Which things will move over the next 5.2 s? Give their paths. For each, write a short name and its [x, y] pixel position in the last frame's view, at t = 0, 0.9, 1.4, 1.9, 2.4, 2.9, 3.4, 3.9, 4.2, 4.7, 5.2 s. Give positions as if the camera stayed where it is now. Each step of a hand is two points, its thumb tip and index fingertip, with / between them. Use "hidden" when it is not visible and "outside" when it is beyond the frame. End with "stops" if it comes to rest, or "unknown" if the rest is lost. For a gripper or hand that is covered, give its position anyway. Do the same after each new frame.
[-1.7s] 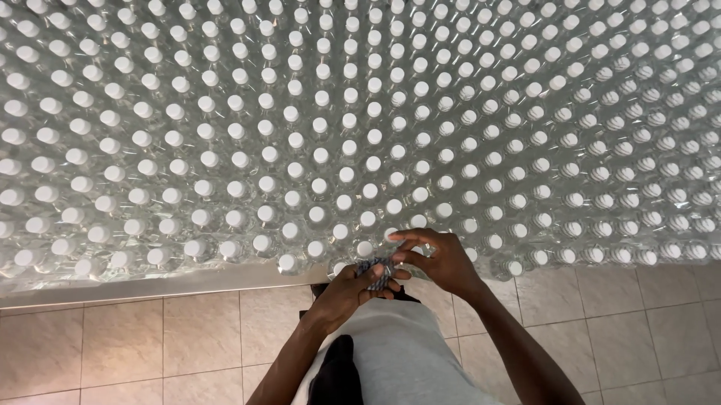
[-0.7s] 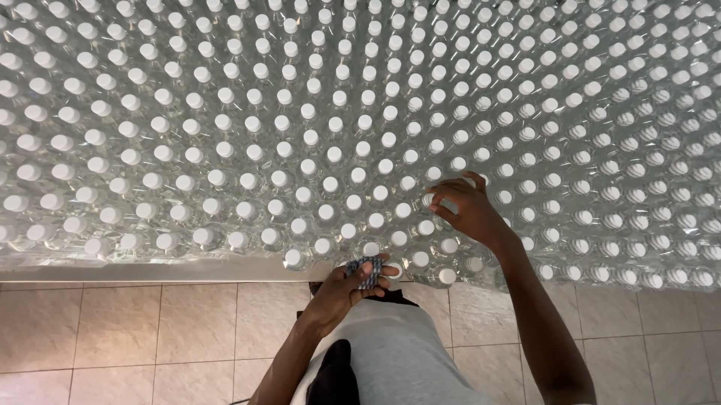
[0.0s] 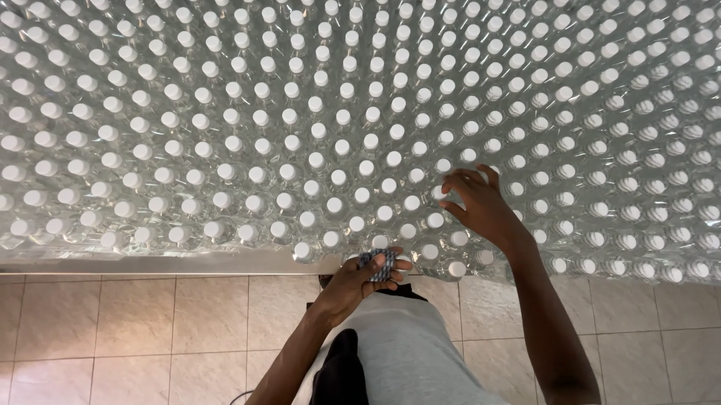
bundle of blue patterned plastic cap seals: [379, 266] [393, 268] [391, 266] [411, 272] [427, 282] [410, 302] [366, 327] [347, 325] [379, 321] [397, 315] [427, 331]
left hand: [383, 255]/[401, 252] [402, 260]/[417, 260] [397, 258]/[412, 254] [417, 264]/[431, 262] [436, 271]/[448, 268] [421, 301]/[433, 305] [372, 323]/[391, 318] [350, 319]/[371, 310] [384, 316]/[401, 306] [401, 309]/[418, 301] [440, 325]/[450, 333]
right hand: [442, 205]/[447, 195] [459, 222]/[462, 199] [467, 211]/[460, 210] [468, 221]/[471, 222] [468, 237]/[469, 218] [426, 301]/[421, 287] [451, 262]/[450, 247] [464, 238]/[460, 230] [460, 252]/[469, 250] [463, 253]/[467, 244] [436, 327]/[434, 309]

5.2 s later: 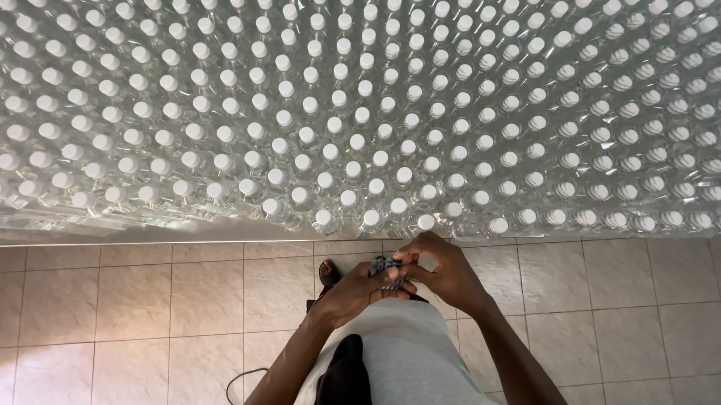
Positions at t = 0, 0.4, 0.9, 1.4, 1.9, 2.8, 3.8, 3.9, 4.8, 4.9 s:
bundle of blue patterned plastic cap seals: [388, 273] [394, 268] [381, 264] [385, 266] [382, 263] [363, 267] [362, 265] stops
left hand: [399, 266]/[412, 276] [402, 264]/[419, 268] [388, 258]/[404, 252] [393, 260]/[408, 254] [389, 256]/[407, 252] [370, 259]/[388, 254] [365, 258]/[384, 251] [365, 256]/[384, 249] [374, 255]/[393, 257] [370, 254]/[389, 254]
right hand: [399, 271]/[397, 255] [418, 247]/[414, 224] [430, 219]/[420, 215] [427, 230]/[431, 226] [417, 245]/[419, 227] [395, 207]/[389, 195] [401, 214]/[405, 208] [402, 215]/[405, 206] [381, 249]/[376, 223] [385, 231]/[381, 207]

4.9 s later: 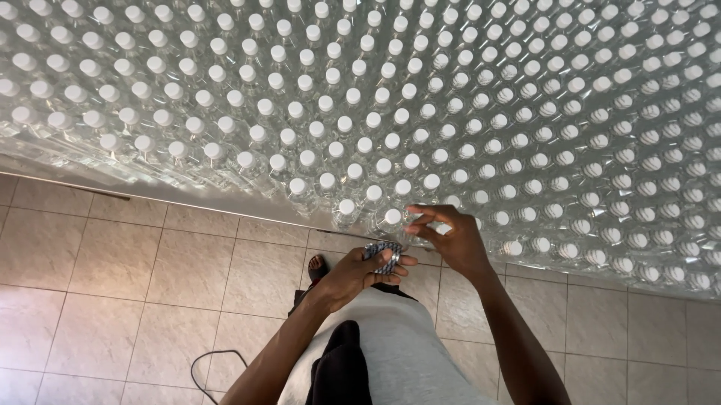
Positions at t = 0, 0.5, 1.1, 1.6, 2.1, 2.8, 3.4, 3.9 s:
bundle of blue patterned plastic cap seals: [383, 258] [372, 257] [376, 259] [372, 260] [372, 261] [373, 266] [358, 256] [360, 258]
left hand: [391, 251]/[406, 256] [378, 249]/[394, 245] [383, 251]/[398, 248] [377, 252]/[395, 248] [377, 252]/[395, 251] [385, 260]/[400, 268] [365, 247]/[382, 245] [366, 249]/[383, 247]
right hand: [408, 233]/[409, 209] [437, 174]/[429, 167] [435, 192]/[439, 189] [436, 191]/[439, 186] [436, 193]/[436, 175] [390, 264]/[389, 243] [390, 206]/[381, 199] [393, 224]/[397, 219]

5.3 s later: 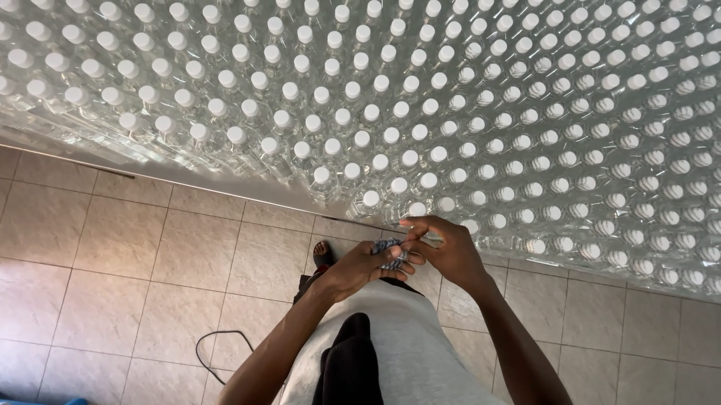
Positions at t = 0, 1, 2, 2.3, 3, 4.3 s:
bundle of blue patterned plastic cap seals: [390, 254] [348, 252] [381, 239] [396, 223] [390, 201] [328, 174]
left hand: [400, 248]/[415, 252] [355, 244]/[374, 243] [393, 233]/[408, 244] [405, 216]/[424, 222] [397, 190]/[413, 191] [333, 162]/[361, 169]
right hand: [407, 248]/[404, 222] [432, 192]/[436, 190] [398, 233]/[397, 222] [429, 195]/[423, 178] [444, 164]/[444, 160] [421, 139]/[436, 100]

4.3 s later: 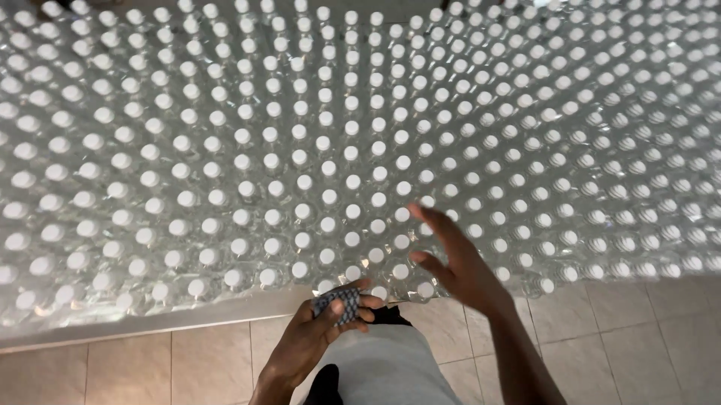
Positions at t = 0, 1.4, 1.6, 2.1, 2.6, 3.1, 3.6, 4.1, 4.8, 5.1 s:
bundle of blue patterned plastic cap seals: [338, 305] [344, 292] [355, 283] [349, 280] [322, 290] [322, 289] [323, 274] [346, 278] [328, 284] [314, 290]
left hand: [341, 298]/[365, 283] [363, 290]/[381, 296] [369, 283]/[385, 289] [352, 268]/[370, 262] [323, 279]/[340, 268] [324, 278]/[341, 267] [320, 263]/[343, 254] [354, 270]/[373, 273] [326, 274]/[348, 264] [313, 280]/[335, 270]
right hand: [414, 252]/[413, 205] [362, 292]/[358, 286] [373, 277]/[363, 266] [391, 196]/[384, 187] [394, 124]/[388, 123] [399, 144]/[406, 141] [399, 150]/[395, 131] [359, 268]/[342, 254] [365, 186]/[357, 175] [370, 110]/[366, 99]

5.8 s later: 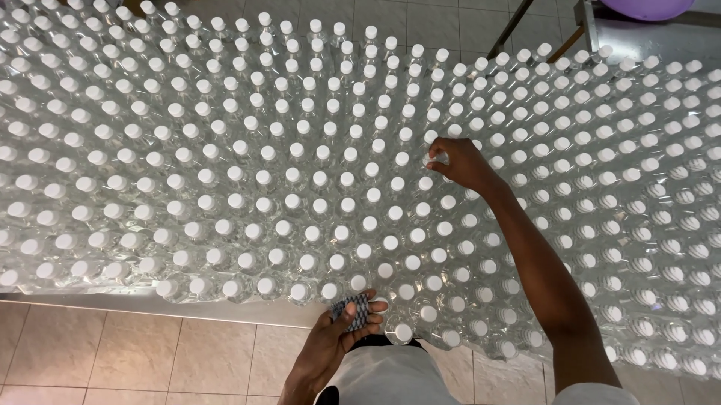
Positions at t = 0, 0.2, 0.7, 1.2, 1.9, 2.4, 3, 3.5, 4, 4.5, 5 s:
bundle of blue patterned plastic cap seals: [351, 312] [350, 312] [359, 306] [381, 316] [350, 314] [351, 310] [346, 313] [351, 313] [378, 311] [382, 318] [358, 318]
left hand: [352, 302]/[373, 294] [352, 302]/[372, 293] [360, 297]/[381, 288] [390, 308]/[408, 316] [351, 305]/[374, 297] [352, 303]/[374, 296] [348, 306]/[371, 296] [352, 306]/[375, 296] [380, 303]/[400, 311] [387, 308]/[405, 318] [361, 306]/[383, 301]
right hand: [426, 167]/[432, 160] [427, 169]/[418, 143] [427, 180]/[426, 161] [394, 301]/[386, 286] [423, 173]/[416, 160] [423, 190]/[428, 186] [427, 189]/[430, 188] [428, 195]/[431, 182] [383, 319]/[380, 289] [408, 288]/[403, 272] [444, 187]/[439, 182]

